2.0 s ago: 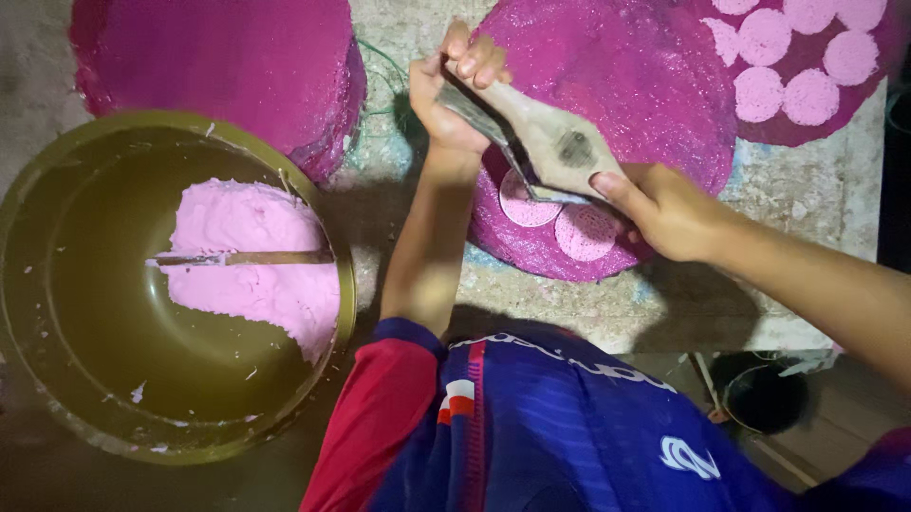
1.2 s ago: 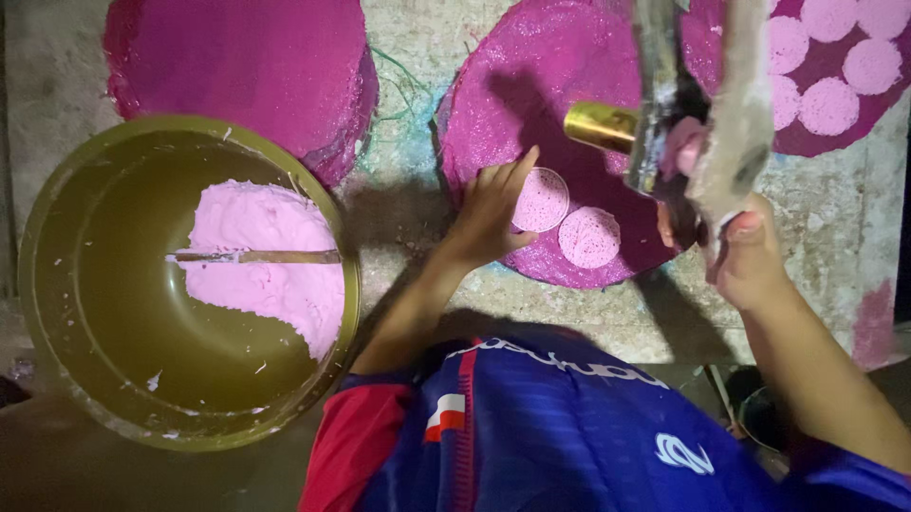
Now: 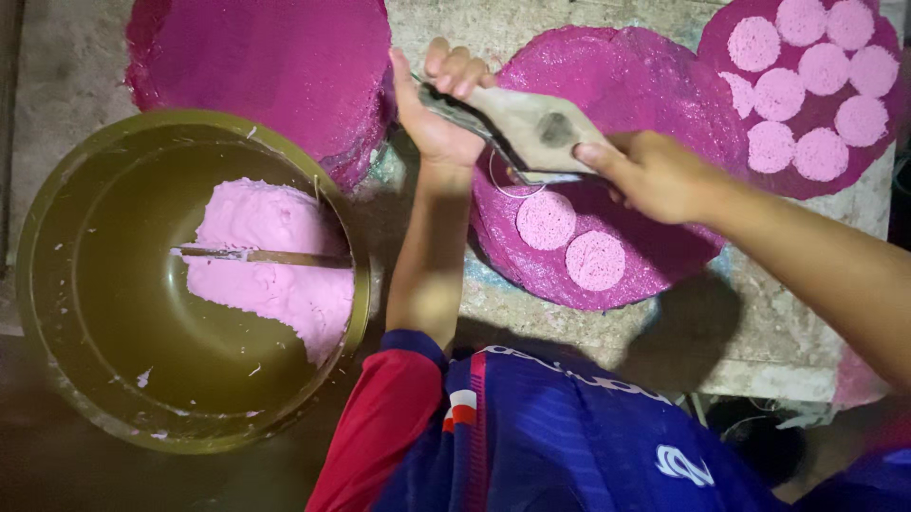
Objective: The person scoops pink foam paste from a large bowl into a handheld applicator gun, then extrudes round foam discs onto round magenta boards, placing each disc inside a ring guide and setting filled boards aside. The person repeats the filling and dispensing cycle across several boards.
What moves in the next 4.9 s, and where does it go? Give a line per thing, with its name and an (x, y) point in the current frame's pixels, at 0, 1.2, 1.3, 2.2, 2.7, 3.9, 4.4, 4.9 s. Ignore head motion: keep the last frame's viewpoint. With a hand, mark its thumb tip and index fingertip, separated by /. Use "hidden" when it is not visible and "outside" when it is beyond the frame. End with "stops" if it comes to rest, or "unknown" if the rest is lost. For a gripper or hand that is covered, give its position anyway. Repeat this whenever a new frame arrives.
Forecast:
wooden lever press with brass nozzle: (541, 137) (540, 114) (534, 116) (707, 132) (811, 165) (266, 382) (111, 335) (115, 345)
white ring guide: (518, 169) (518, 169) (518, 169) (515, 163) (552, 97) (537, 67) stops
wooden-handled spatula: (262, 256) (262, 256) (262, 256) (262, 256) (262, 256) (262, 256) (224, 215) (297, 240)
left hand: (391, 53)/(430, 78) (413, 41)/(442, 60) (408, 33)/(439, 56) (505, 199)/(519, 122) (555, 152)/(569, 24) (285, 389)/(290, 379) (163, 337)/(160, 336) (161, 334)/(132, 327)
right hand: (584, 149)/(598, 178) (577, 125)/(596, 141) (572, 125)/(586, 142) (741, 197)/(681, 186) (797, 253)/(743, 246) (379, 312)/(344, 323) (251, 219)/(242, 193) (330, 250)/(310, 244)

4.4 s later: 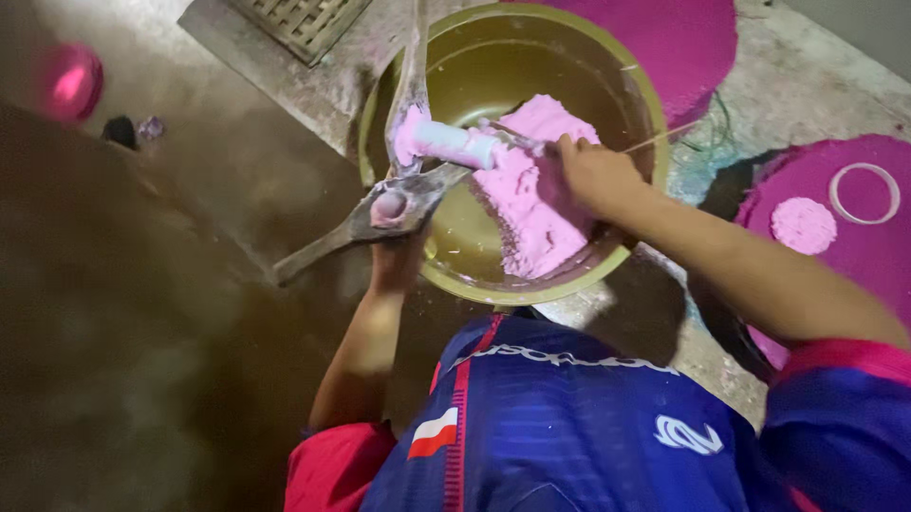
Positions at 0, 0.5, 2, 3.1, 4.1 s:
wooden lever press with brass nozzle: (401, 182) (402, 192) (452, 151) (467, 188) (509, 200)
wooden-handled spatula: (548, 149) (566, 203) (532, 225) (583, 196) (590, 218)
left hand: (431, 209)/(426, 207) (435, 206)/(423, 187) (473, 149)/(444, 110) (497, 177)/(490, 133) (520, 221)/(531, 201)
right hand: (563, 165)/(568, 142) (593, 227)/(567, 212) (556, 248)/(539, 204) (617, 204)/(607, 198) (572, 237)/(573, 219)

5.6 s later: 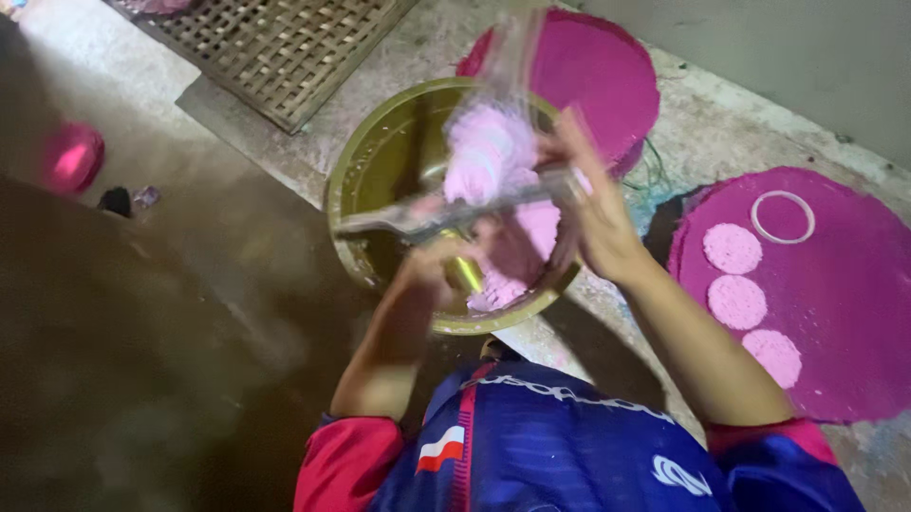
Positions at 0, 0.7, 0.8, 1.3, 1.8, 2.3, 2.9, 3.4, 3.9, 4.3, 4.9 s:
wooden lever press with brass nozzle: (470, 192) (638, 408) (669, 386) (897, 425) outside outside (761, 379) (737, 303) (755, 299) (736, 308) (747, 283)
round magenta mesh board: (804, 292) (804, 292) (804, 292) (804, 292) (813, 321) (836, 310) stops
left hand: (484, 245)/(492, 231) (629, 421)/(640, 403) (670, 425)/(695, 409) (733, 218)/(728, 205) (648, 285)/(643, 262) (656, 334)/(673, 313) (684, 233)/(773, 259) (657, 195)/(672, 215) (688, 192)/(696, 210) (670, 207)/(682, 223) (678, 180)/(700, 196)
right hand: (547, 203)/(560, 134) (659, 440)/(660, 406) (691, 441)/(719, 375) (806, 505)/(798, 438) (814, 487)/(810, 430) (814, 501)/(813, 445) (811, 435)/(745, 461) (785, 342)/(767, 395) (796, 337)/(787, 345) (777, 344)/(762, 393) (776, 318)/(763, 331)

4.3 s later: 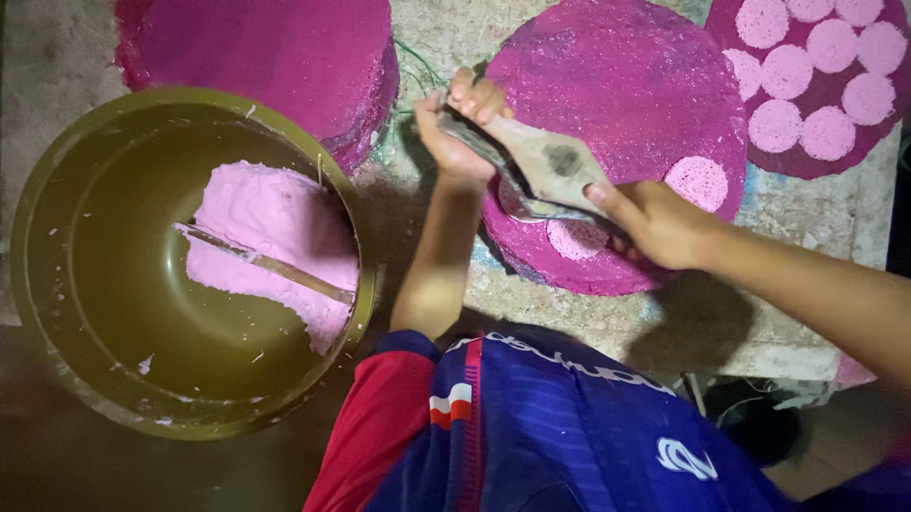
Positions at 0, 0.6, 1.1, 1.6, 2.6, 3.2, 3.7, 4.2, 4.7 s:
wooden lever press with brass nozzle: (548, 166) (544, 138) (670, 134) (709, 158) (526, 104) (517, 93) (548, 78) (436, 454) (220, 335)
white ring guide: (524, 198) (524, 198) (530, 186) (526, 118) (507, 104) stops
wooden-handled spatula: (265, 262) (265, 262) (265, 262) (265, 262) (265, 262) (265, 262) (265, 262) (265, 262) (267, 222)
left hand: (437, 88)/(458, 101) (420, 56)/(451, 65) (521, 225)/(523, 141) (516, 136)/(501, 64) (378, 38)/(427, 60) (376, 14)/(423, 42) (539, 138)/(554, 112) (421, 392)/(453, 367) (225, 381)/(256, 338)
right hand: (594, 185)/(607, 231) (580, 163)/(586, 171) (727, 207)/(654, 200) (760, 226)/(683, 191) (572, 109)/(588, 142) (563, 101)/(571, 117) (640, 150)/(674, 106) (507, 440)/(502, 382) (282, 176)/(242, 190)

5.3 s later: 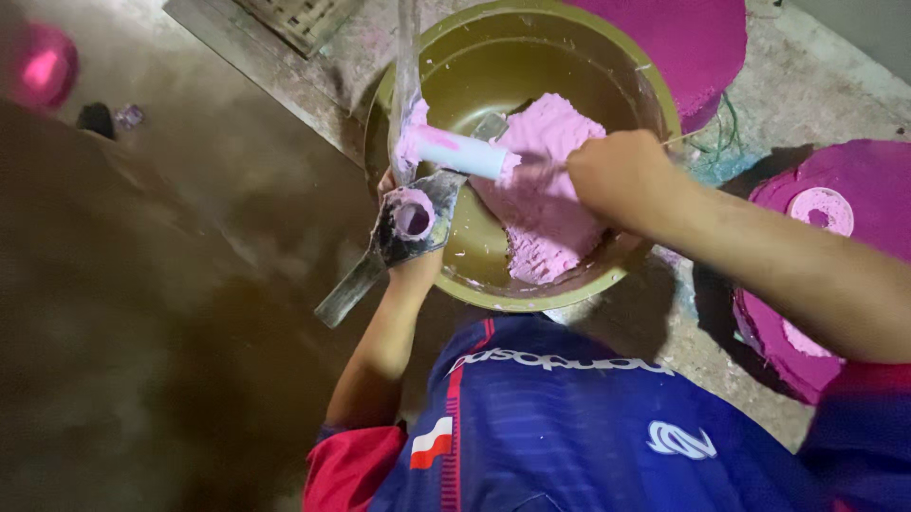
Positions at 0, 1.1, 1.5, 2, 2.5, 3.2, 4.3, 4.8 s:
wooden lever press with brass nozzle: (416, 192) (482, 214) (490, 221) (502, 207) (490, 196) (482, 186) (413, 80) (724, 300)
wooden-handled spatula: (555, 168) (626, 209) (594, 245) (584, 225) (592, 230) (584, 225) (529, 219) (525, 215)
left hand: (452, 192)/(414, 163) (515, 234)/(501, 177) (507, 228)/(527, 203) (517, 226)/(529, 206) (504, 212)/(517, 178) (500, 196)/(512, 172) (438, 112)/(415, 77) (677, 367)/(703, 341)
right hand: (593, 184)/(599, 185) (663, 219)/(651, 211) (605, 276)/(592, 252) (580, 249)/(576, 229) (591, 243)/(596, 232) (579, 220)/(574, 200) (554, 236)/(541, 206) outside/(785, 165)

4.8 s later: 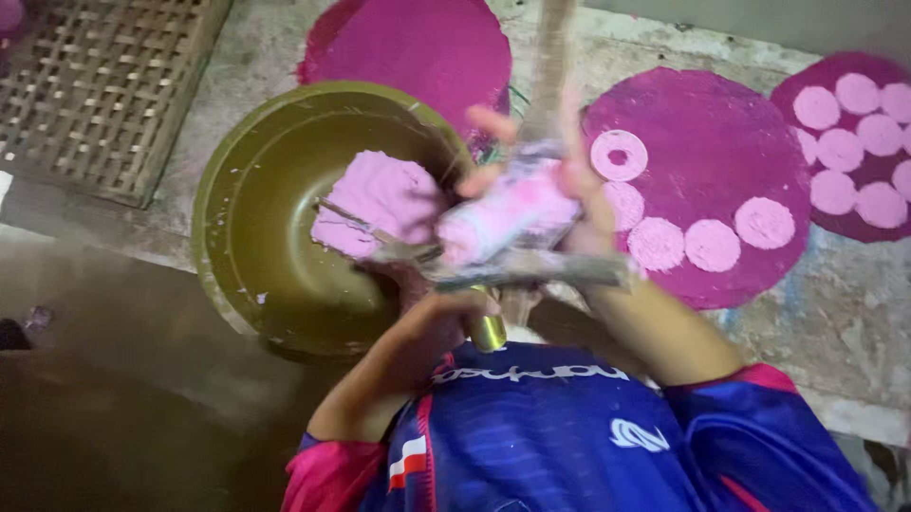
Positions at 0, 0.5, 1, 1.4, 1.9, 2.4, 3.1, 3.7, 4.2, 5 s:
wooden lever press with brass nozzle: (505, 242) (613, 349) (731, 208) (706, 169) (679, 129) (675, 129) (795, 174) (863, 225) (897, 282) (745, 212)
white ring guide: (618, 155) (618, 155) (618, 155) (618, 155) (618, 155) (618, 155) (623, 161) (615, 166) (680, 184) hidden
left hand: (518, 310)/(527, 279) (587, 341)/(592, 318) (721, 219)/(750, 177) (608, 62)/(647, 58) (584, 32)/(606, 40) (593, 93)/(606, 90) (584, 162)/(593, 156) (619, 201)/(594, 134) (670, 219)/(665, 149) (639, 104)/(673, 109)
right hand: (573, 177)/(489, 125) (682, 387)/(683, 381) (849, 255)/(720, 275) (770, 191)/(724, 224) (711, 157)/(698, 204) (723, 152)/(692, 183) (825, 236)/(756, 194) (875, 300)/(811, 246) outside/(846, 301) (796, 234)/(760, 286)

